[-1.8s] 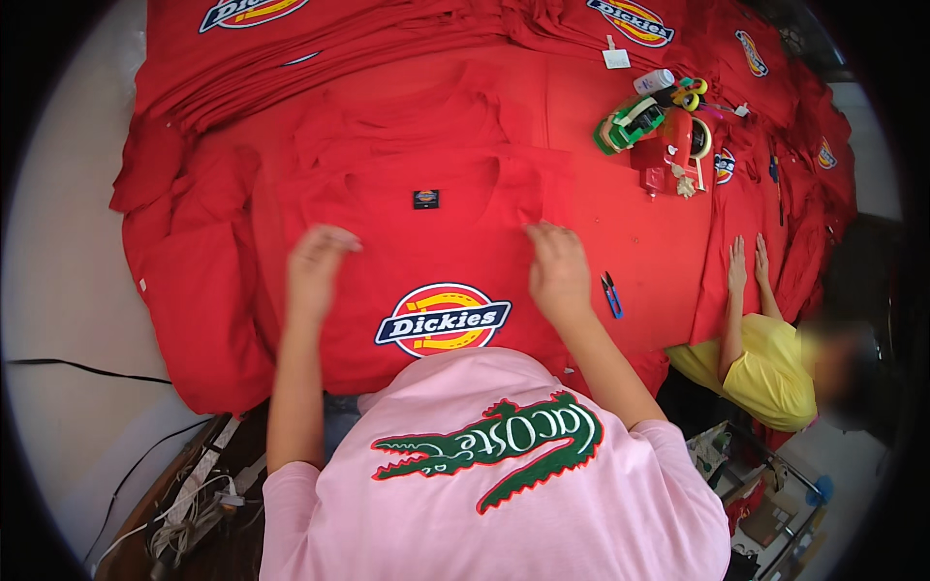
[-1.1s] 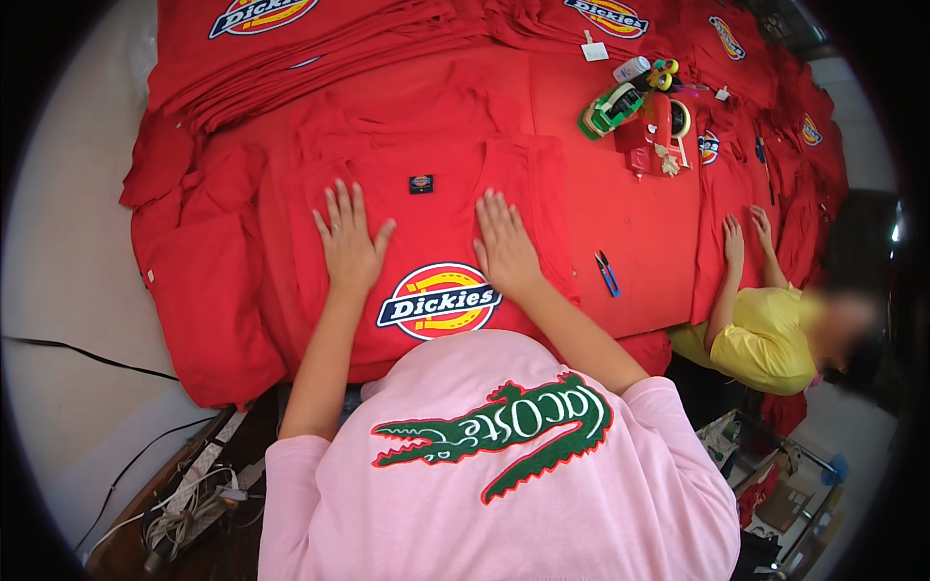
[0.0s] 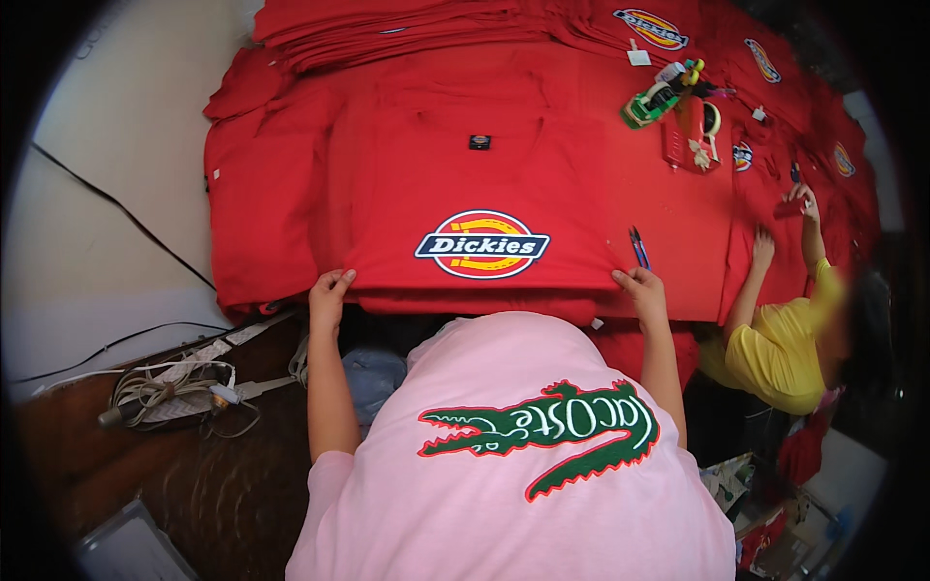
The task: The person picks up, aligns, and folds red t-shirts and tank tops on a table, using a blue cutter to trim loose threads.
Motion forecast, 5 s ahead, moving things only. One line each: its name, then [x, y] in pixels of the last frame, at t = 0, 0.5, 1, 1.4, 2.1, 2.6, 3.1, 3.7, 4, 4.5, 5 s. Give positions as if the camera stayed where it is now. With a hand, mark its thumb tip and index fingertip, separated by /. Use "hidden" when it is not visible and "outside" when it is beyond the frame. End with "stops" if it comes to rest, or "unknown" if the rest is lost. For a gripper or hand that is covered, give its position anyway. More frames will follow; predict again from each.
red Dickies tank top: [480, 211] [484, 203] [483, 208] [484, 211] [484, 214] [480, 211] [480, 210] [459, 172] [409, 14] outside outside
red Dickies tank top: [468, 93] [468, 93] [468, 93] [468, 93] [468, 93] [468, 93] [468, 93] [468, 93] [468, 93] [468, 93] [482, 180]
left hand: [352, 271]/[347, 273] [456, 258]/[448, 226] [437, 237]/[412, 199] [422, 161]/[410, 131] [407, 221]/[391, 186] [367, 285]/[354, 287] [376, 283]/[372, 279] [179, 262]/[199, 231] [189, 15]/[204, 11] [254, 32]/[257, 30] [411, 142]/[395, 135]
right hand: [613, 273]/[622, 282] [528, 257]/[534, 222] [521, 250]/[536, 214] [544, 174]/[555, 145] [556, 244]/[567, 208] [597, 293]/[605, 295] [599, 284]/[606, 292] [767, 140]/[747, 133] outside [514, 0]/[513, 7] [563, 138]/[562, 125]

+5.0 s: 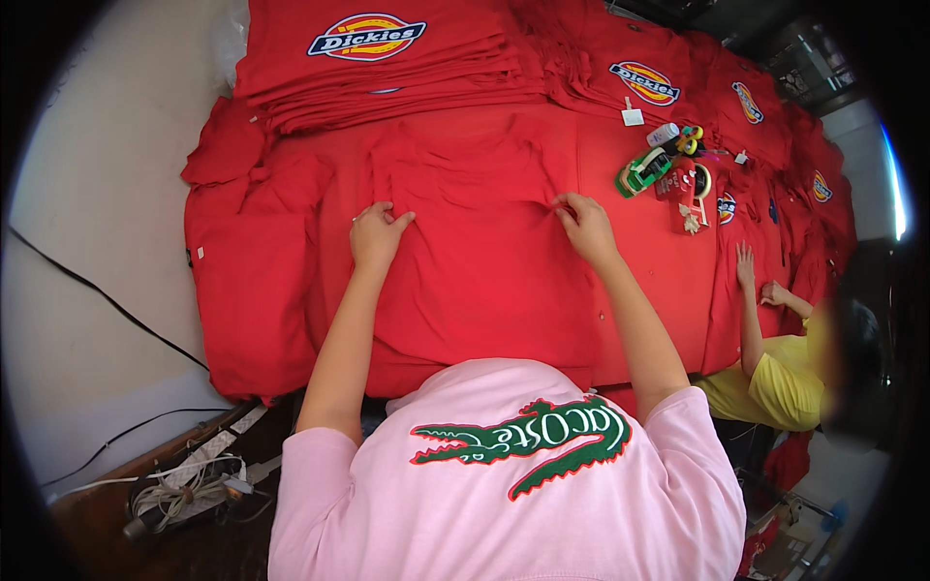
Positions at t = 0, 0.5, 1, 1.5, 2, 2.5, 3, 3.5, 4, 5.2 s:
red Dickies tank top: [484, 261] [520, 428] outside outside [487, 355] [493, 319] [488, 321] [489, 318] [487, 302] [484, 337]
left hand: [408, 218]/[389, 209] [398, 384]/[408, 364] [400, 523]/[423, 502] outside [386, 277]/[377, 256] [387, 360]/[371, 346] [380, 332]/[372, 321] [391, 206]/[415, 211] [352, 193]/[391, 192] [396, 393]/[391, 394]
right hand: [562, 215]/[561, 201] [627, 364]/[613, 334] [658, 478]/[637, 476] [746, 570]/[735, 580] [605, 258]/[608, 235] [586, 332]/[593, 326] [591, 302]/[595, 292] [569, 216]/[561, 215] [609, 220]/[610, 193] [584, 375]/[586, 367]

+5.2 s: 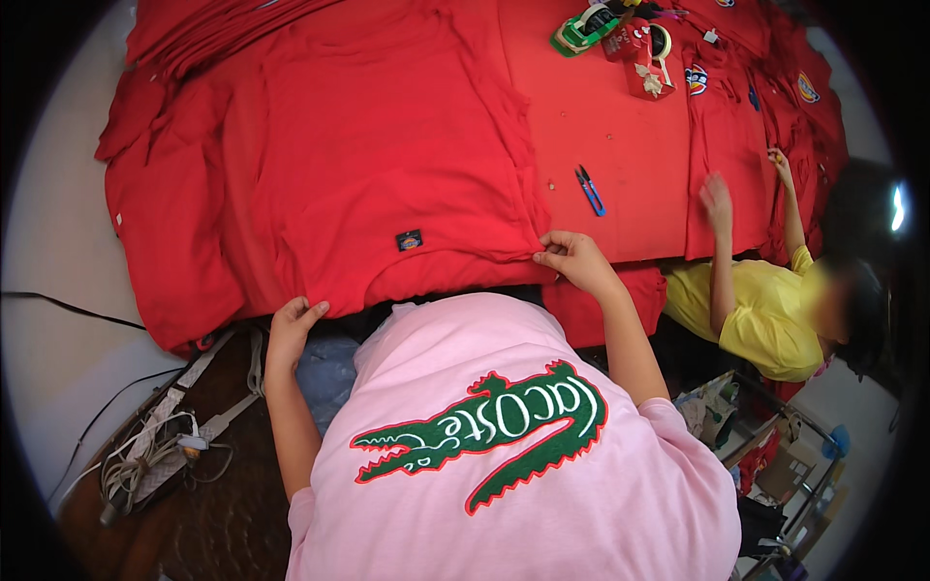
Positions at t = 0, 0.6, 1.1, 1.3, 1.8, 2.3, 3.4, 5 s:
red Dickies tank top: [407, 225] [412, 249] [417, 208] [410, 205] [400, 159] [399, 147] [397, 151] [416, 145]
left hand: [325, 307]/[321, 309] [324, 342]/[317, 337] [297, 258]/[281, 236] [306, 288]/[296, 278] [179, 101]/[181, 93] [333, 257]/[301, 215] [312, 336]/[314, 337] [339, 179]/[355, 140]
right hand: [537, 260]/[540, 250] [541, 301]/[543, 295] [546, 195]/[551, 172] [543, 237]/[550, 226] [618, 23]/[617, 17] [508, 229]/[507, 189] [562, 207]/[553, 191] [436, 122]/outside

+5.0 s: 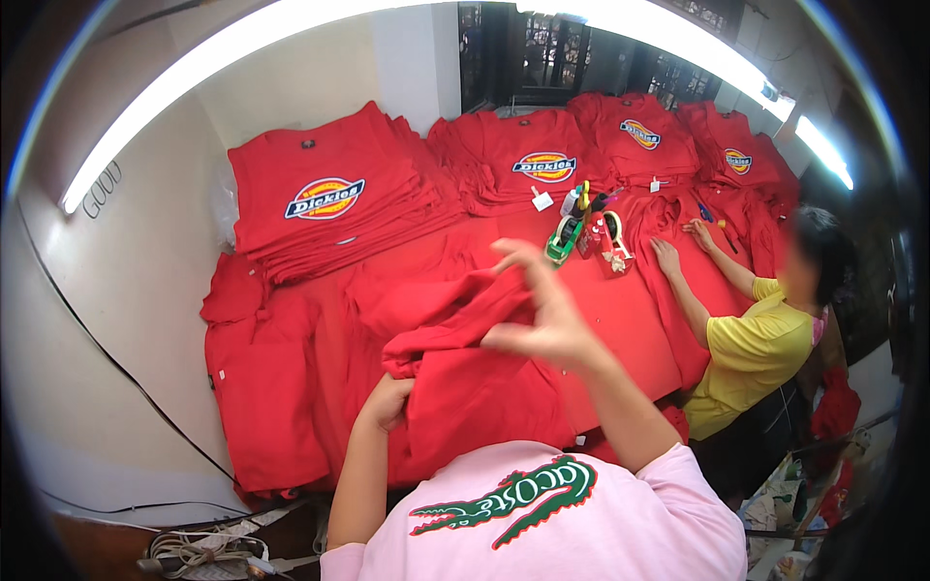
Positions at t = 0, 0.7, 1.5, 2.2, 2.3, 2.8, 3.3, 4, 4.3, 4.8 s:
red Dickies tank top: [472, 356] [441, 376] [442, 321] [454, 338] [445, 292] [455, 294] [454, 283] [461, 373] [462, 373] [462, 383]
left hand: [427, 376]/[435, 352] [405, 346]/[419, 332] [472, 397]/[476, 388] [307, 393]/[312, 383] [298, 378]/[299, 367] [217, 312]/[208, 303] [179, 272]/[179, 256] [393, 502]/[383, 499] [422, 456]/[416, 454] [402, 367]/[380, 341]
right hand: [490, 332]/[502, 246] [458, 369]/[460, 299] [486, 269]/[433, 291] [628, 307]/[610, 308] [634, 290]/[620, 281] [745, 284]/[742, 264] [663, 155]/[666, 145] [599, 441]/[593, 436] [551, 383]/[545, 370] [511, 336]/[517, 305]

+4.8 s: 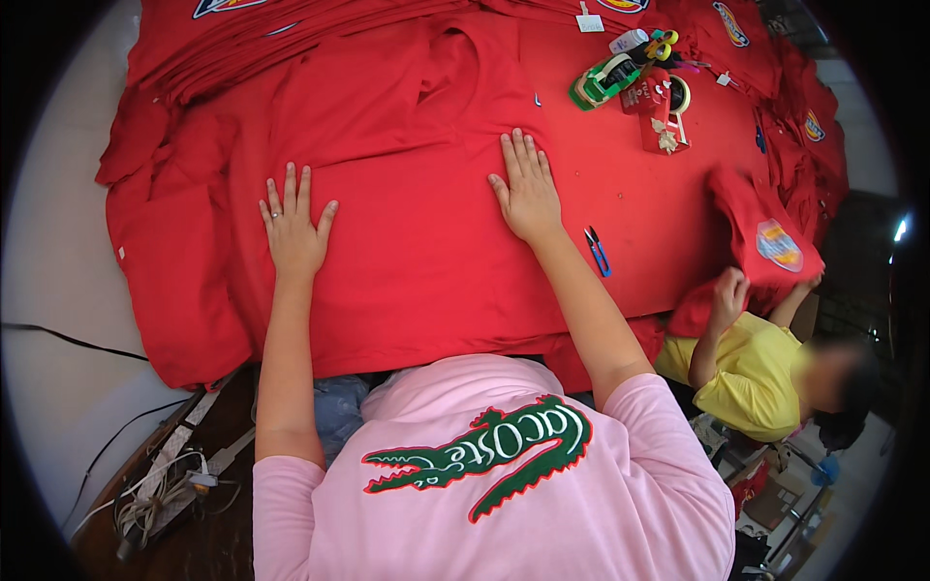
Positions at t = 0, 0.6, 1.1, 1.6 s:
red Dickies tank top: [414, 218] [415, 200] [428, 216] [411, 247]
blue thread snips: [597, 251] [597, 251] [594, 256] [495, 221]
left hand: [333, 202]/[305, 167] [447, 175]/[436, 133] [454, 140]/[435, 127] [445, 206]/[439, 192]
right hand: [491, 175]/[509, 135] [475, 187]/[479, 147] [597, 267]/[606, 254] [481, 223]/[485, 220]

